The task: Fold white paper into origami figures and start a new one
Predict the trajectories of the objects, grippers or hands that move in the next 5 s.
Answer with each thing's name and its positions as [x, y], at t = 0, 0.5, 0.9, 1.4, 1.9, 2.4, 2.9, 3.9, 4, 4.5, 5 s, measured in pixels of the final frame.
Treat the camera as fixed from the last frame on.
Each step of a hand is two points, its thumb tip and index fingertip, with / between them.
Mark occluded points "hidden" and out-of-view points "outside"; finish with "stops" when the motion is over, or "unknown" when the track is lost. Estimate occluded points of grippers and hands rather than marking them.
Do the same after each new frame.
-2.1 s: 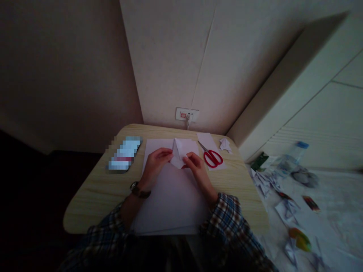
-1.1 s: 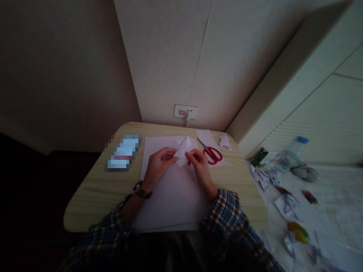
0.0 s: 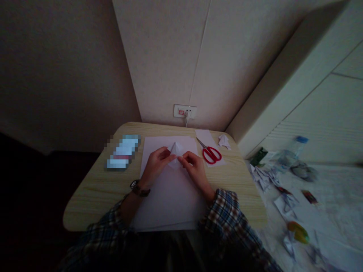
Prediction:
left hand: [178, 155]/[174, 154] [175, 152]/[171, 153] [176, 154]/[174, 152] [175, 154]/[175, 150] [177, 158]/[177, 156] [171, 149]/[176, 152] [177, 156]/[175, 151] [172, 151]/[170, 148] [172, 152]/[170, 148] [175, 154]/[172, 152] [176, 155]/[172, 153]
right hand: [178, 156]/[182, 163] [176, 159]/[179, 165] [180, 156]/[180, 157] [181, 160]/[178, 156] [179, 158]/[179, 157] [187, 158]/[182, 157] [186, 160]/[178, 158] [181, 157]/[184, 151] [180, 158]/[183, 153] [182, 156]/[184, 154] [179, 157]/[178, 159]

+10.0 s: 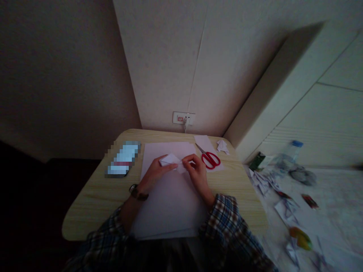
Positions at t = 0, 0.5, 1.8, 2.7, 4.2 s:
white origami paper with pointed flaps: [173, 161] [172, 161] [174, 163] [173, 169] [173, 170]

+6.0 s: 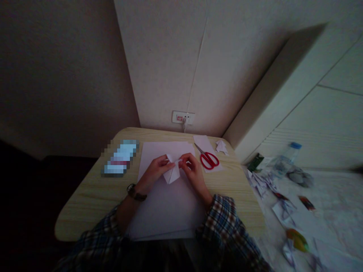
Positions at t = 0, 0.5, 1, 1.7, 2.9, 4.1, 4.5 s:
left hand: [178, 163]/[178, 158] [179, 163]/[179, 158] [178, 165]/[181, 165] [178, 168]/[180, 164] [179, 166]/[178, 162] [176, 163]/[173, 160] [177, 163]/[173, 160]
right hand: [180, 162]/[180, 161] [180, 162]/[178, 162] [182, 162]/[182, 164] [181, 163]/[182, 164] [180, 161]/[182, 165] [177, 163]/[177, 164] [180, 160]/[180, 169]

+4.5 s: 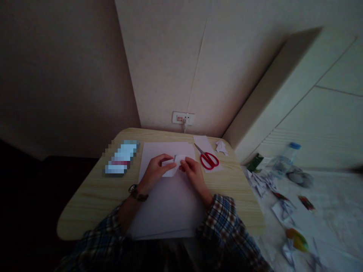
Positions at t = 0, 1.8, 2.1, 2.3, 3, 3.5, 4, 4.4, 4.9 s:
white origami paper with pointed flaps: [174, 165] [172, 164] [173, 163] [172, 164] [168, 160] [171, 162] [172, 162] [171, 163] [172, 166]
left hand: [177, 163]/[173, 160] [175, 162]/[172, 162] [175, 162]/[172, 162] [175, 162]/[172, 162] [170, 156]/[169, 156] [173, 159]/[172, 159] [174, 160]/[173, 159] [173, 161]/[171, 158] [176, 164]/[174, 164]

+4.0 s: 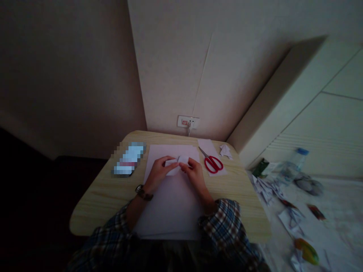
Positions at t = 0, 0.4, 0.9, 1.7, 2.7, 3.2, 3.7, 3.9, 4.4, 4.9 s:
white origami paper with pointed flaps: [177, 165] [176, 165] [177, 168] [177, 166] [174, 170] [177, 170] [170, 159] [169, 159] [170, 159] [172, 160]
left hand: [179, 163]/[177, 161] [178, 164]/[176, 160] [181, 166]/[179, 167] [180, 164]/[177, 164] [178, 162]/[173, 166] [181, 165]/[179, 163] [173, 157]/[170, 157] [171, 156]/[169, 157] [172, 156]/[170, 156] [174, 157]/[171, 155]

